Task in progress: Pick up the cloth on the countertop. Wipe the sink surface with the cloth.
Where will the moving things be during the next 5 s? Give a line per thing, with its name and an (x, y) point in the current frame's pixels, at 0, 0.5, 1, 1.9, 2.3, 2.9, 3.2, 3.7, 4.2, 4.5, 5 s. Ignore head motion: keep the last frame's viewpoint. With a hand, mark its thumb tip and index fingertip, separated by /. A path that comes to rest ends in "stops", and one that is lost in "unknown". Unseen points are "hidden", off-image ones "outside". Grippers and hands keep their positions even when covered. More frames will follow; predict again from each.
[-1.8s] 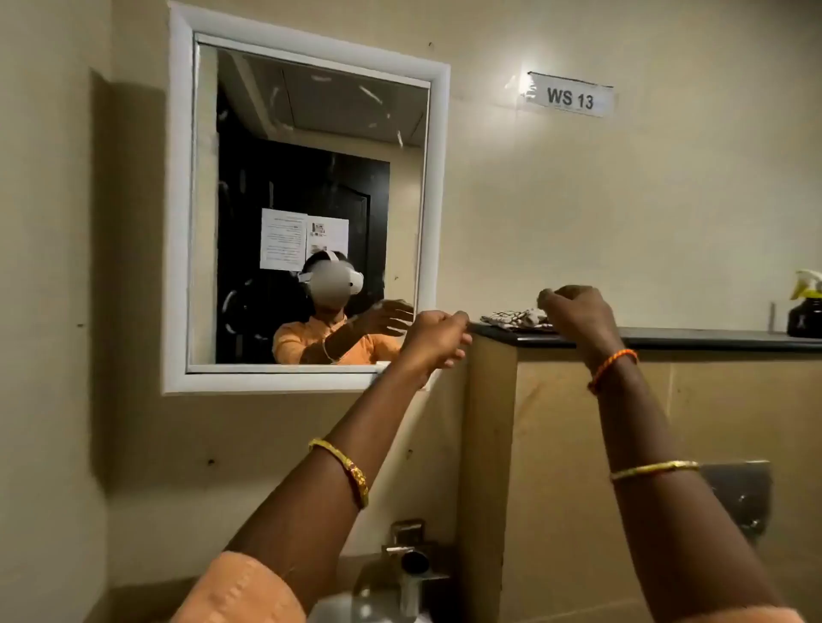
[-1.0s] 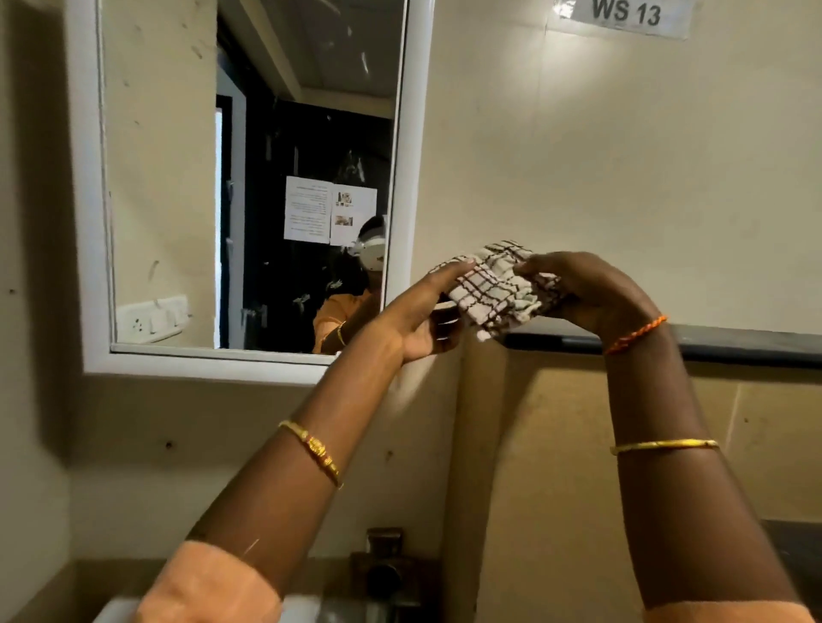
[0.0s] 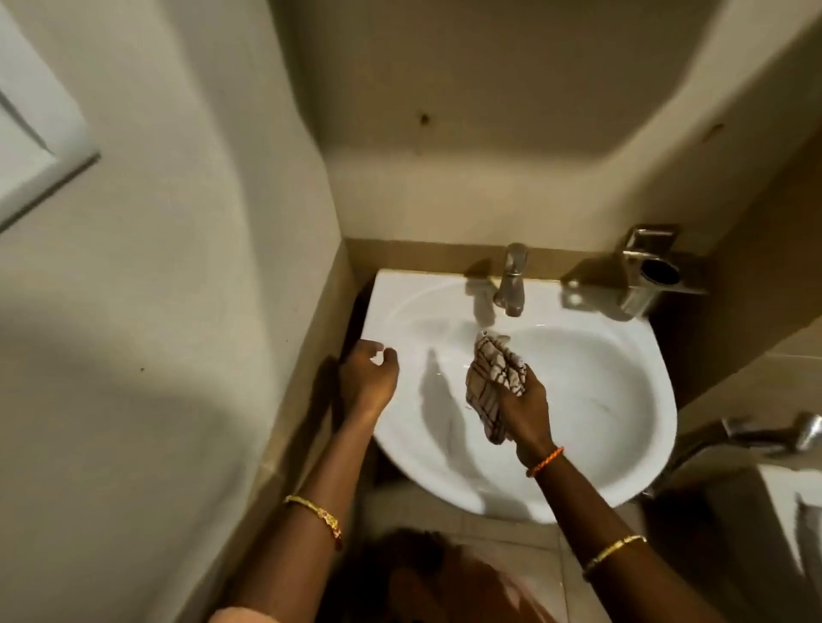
white and brown checked cloth: (495, 383) (458, 274) (424, 311) (453, 288) (451, 289) (379, 335) (406, 282) (374, 324) (459, 287) (469, 289) (377, 340)
left hand: (391, 350)/(388, 355) (363, 346)/(363, 346) (363, 348)/(362, 342) (363, 348)/(364, 344) (366, 351)/(367, 348) (375, 355)/(345, 333) (371, 378)/(357, 372) (371, 377)/(361, 372) (373, 376)/(359, 373) (374, 378)/(365, 375) (365, 392)/(350, 383)
right hand: (489, 374)/(492, 356) (460, 296)/(437, 279) (413, 340)/(402, 319) (449, 301)/(434, 276) (435, 307)/(430, 280) (382, 365)/(351, 333) (401, 300)/(379, 277) (366, 347)/(344, 321) (448, 305)/(438, 278) (458, 315)/(448, 281) (377, 370)/(346, 347)

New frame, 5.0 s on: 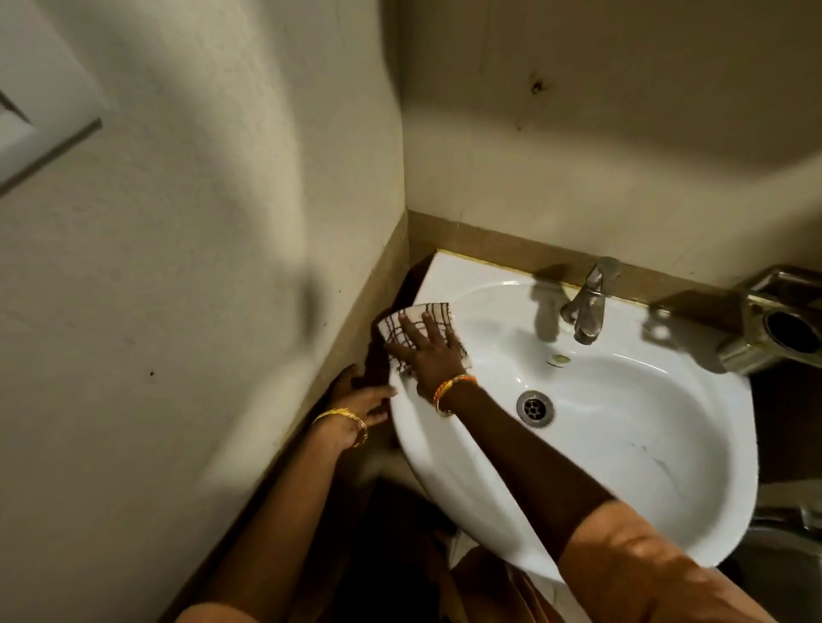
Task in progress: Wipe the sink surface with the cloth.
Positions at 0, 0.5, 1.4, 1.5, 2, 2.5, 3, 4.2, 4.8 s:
white and brown checked cloth: (421, 334) (424, 314) (499, 303) (444, 319) (406, 429) (446, 489) (442, 486) (619, 563) (718, 536)
left hand: (398, 391)/(383, 374) (370, 367)/(387, 378) (402, 404)/(388, 372) (392, 412)/(371, 371) (359, 395)/(389, 398) (398, 430)/(393, 413) (412, 451)/(400, 428) (440, 471)/(413, 456) (555, 542)/(549, 531)
right hand: (415, 367)/(387, 335) (416, 344)/(389, 320) (474, 324)/(470, 286) (424, 341)/(414, 305) (407, 466)/(376, 427) (458, 532)/(429, 499) (430, 511)/(430, 466) (562, 572)/(557, 539) (681, 553)/(656, 526)

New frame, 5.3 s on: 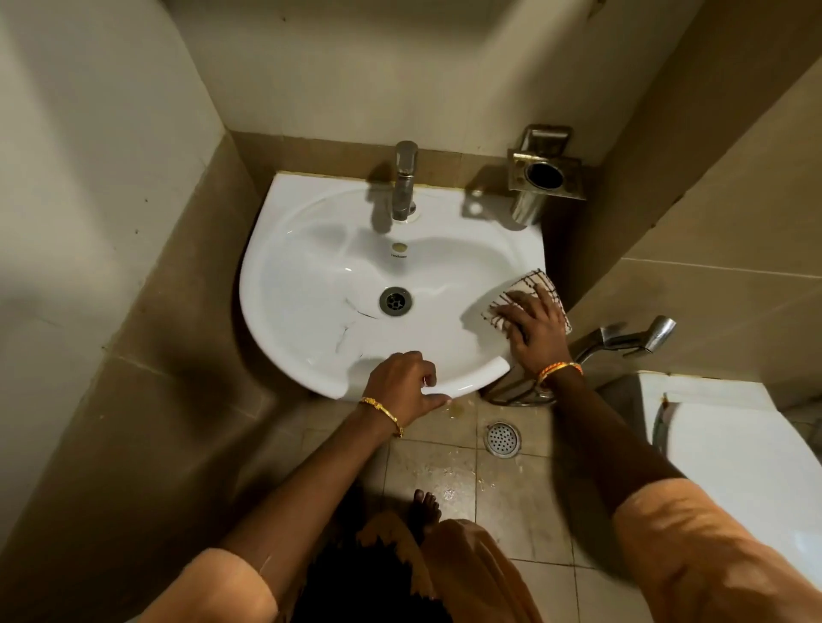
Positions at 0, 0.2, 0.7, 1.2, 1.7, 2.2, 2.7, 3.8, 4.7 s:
white and brown checked cloth: (527, 303) (520, 324) (531, 265) (523, 246) (478, 225) (444, 201) (450, 197) (398, 224) (383, 224)
left hand: (449, 396)/(431, 382) (476, 394)/(471, 364) (489, 388)/(476, 361) (483, 386)/(476, 366) (280, 318)/(255, 314) (258, 308)/(258, 332) (265, 310)/(256, 290) (267, 305)/(254, 296) (265, 301)/(252, 286)
right hand: (510, 326)/(500, 314) (510, 348)/(512, 308) (520, 298)/(514, 261) (507, 279)/(513, 240) (446, 242)/(466, 221) (405, 216)/(425, 192) (424, 213)/(429, 183) (374, 249)/(372, 206) (367, 252)/(369, 209)

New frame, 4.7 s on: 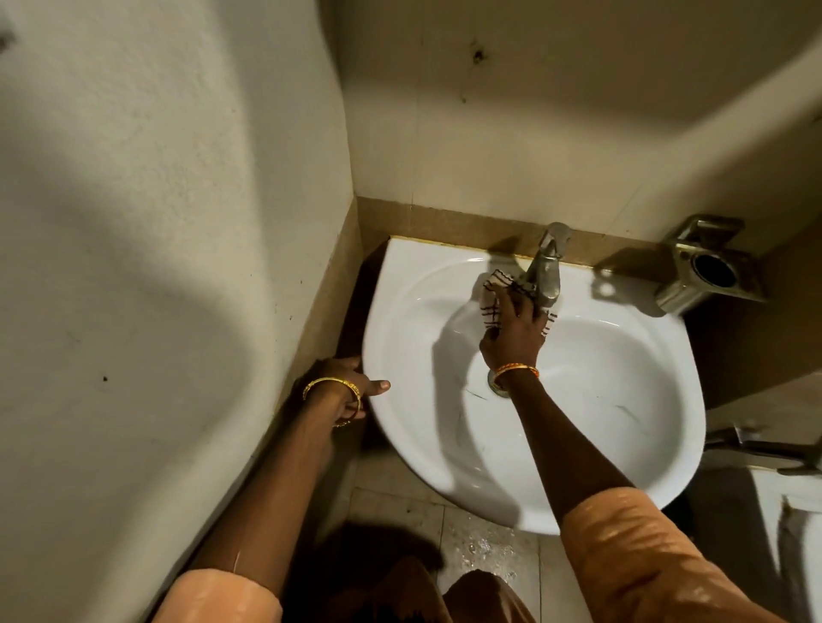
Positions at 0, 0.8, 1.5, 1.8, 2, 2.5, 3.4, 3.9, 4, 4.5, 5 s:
white and brown checked cloth: (516, 306) (427, 422) (466, 428) (435, 421) (547, 454) (419, 411) (546, 473) (454, 438) (433, 408) (568, 352) (434, 305)
left hand: (392, 387)/(366, 361) (381, 378)/(370, 360) (380, 378)/(370, 358) (378, 376)/(370, 354) (379, 375)/(363, 348) (380, 378)/(363, 352) (405, 422)/(358, 400) (390, 377)/(355, 374) (393, 364)/(356, 359) (388, 364)/(350, 355) (389, 364)/(353, 349)
right hand: (496, 334)/(501, 287) (414, 428)/(410, 412) (448, 432)/(442, 410) (415, 431)/(413, 403) (508, 458)/(507, 437) (384, 392)/(390, 374) (522, 478)/(507, 451) (433, 439)/(425, 419) (423, 408)/(414, 384) (560, 359)/(580, 350) (445, 299)/(461, 297)

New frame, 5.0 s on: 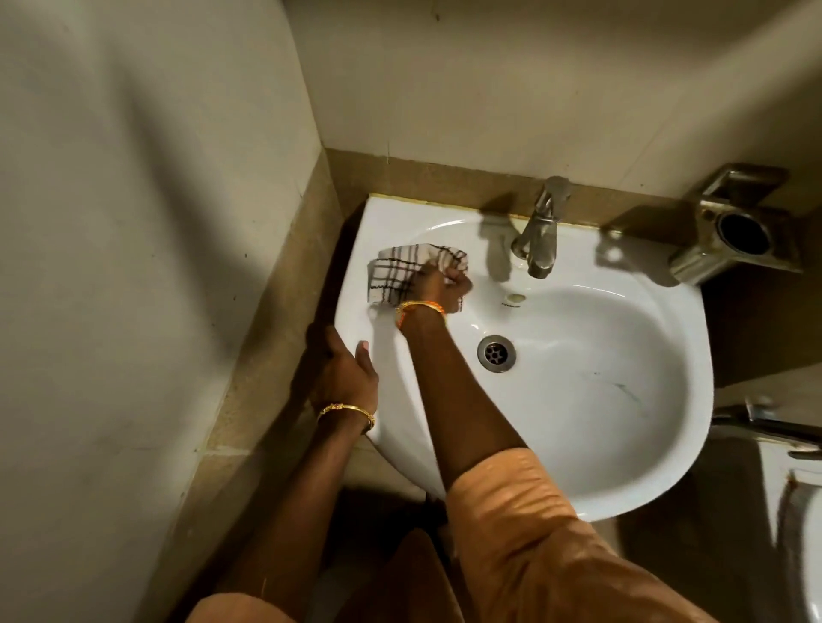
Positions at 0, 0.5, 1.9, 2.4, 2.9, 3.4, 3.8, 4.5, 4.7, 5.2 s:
white and brown checked cloth: (415, 274) (387, 322) (551, 373) (617, 426) (680, 326) (518, 310) (575, 322) (498, 382) (544, 343) (502, 350)
left hand: (362, 342)/(323, 325) (350, 323)/(329, 315) (395, 386)/(360, 356) (386, 399)/(346, 357) (389, 408)/(346, 358) (387, 410)/(347, 361) (386, 410)/(345, 359) (388, 415)/(345, 358) (384, 416)/(343, 358) (385, 403)/(346, 359)
right hand: (427, 267)/(445, 265) (357, 310)/(375, 301) (517, 408)/(525, 367) (581, 448)/(584, 410) (649, 377)/(641, 340) (497, 354)/(488, 320) (552, 353)/(539, 344) (467, 396)/(469, 372) (529, 371)/(524, 337) (472, 366)/(478, 342)

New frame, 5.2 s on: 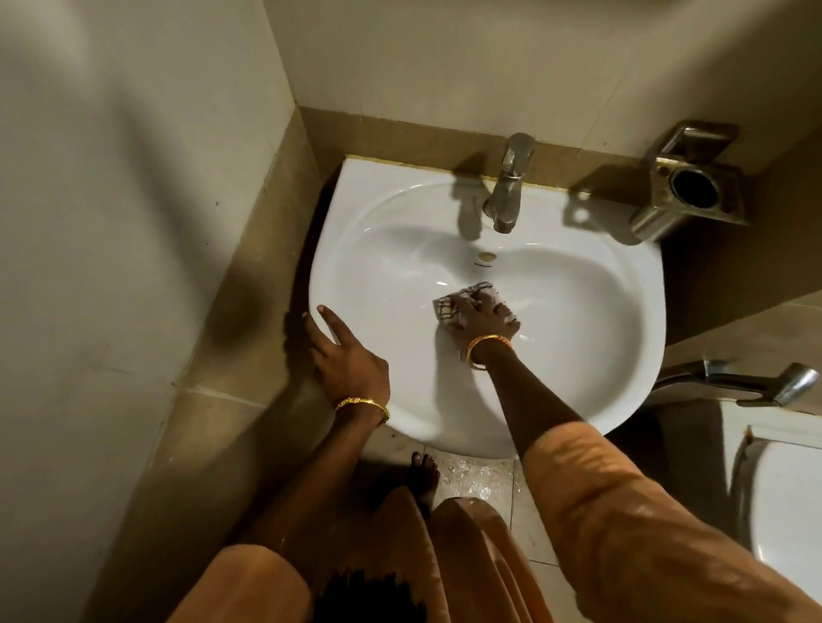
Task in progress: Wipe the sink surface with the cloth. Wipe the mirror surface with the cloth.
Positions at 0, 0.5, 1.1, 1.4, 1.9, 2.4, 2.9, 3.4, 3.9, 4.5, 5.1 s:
white and brown checked cloth: (473, 310) (399, 373) (582, 416) (404, 409) (418, 302) hidden hidden hidden hidden hidden hidden
left hand: (357, 353)/(320, 311) (325, 340)/(310, 327) (330, 338)/(317, 325) (333, 350)/(320, 329) (315, 277)/(336, 288) unknown
right hand: (444, 324)/(451, 303) (379, 386)/(380, 360) (534, 419)/(564, 399) (367, 413)/(392, 380) (468, 259)/(411, 264) unknown

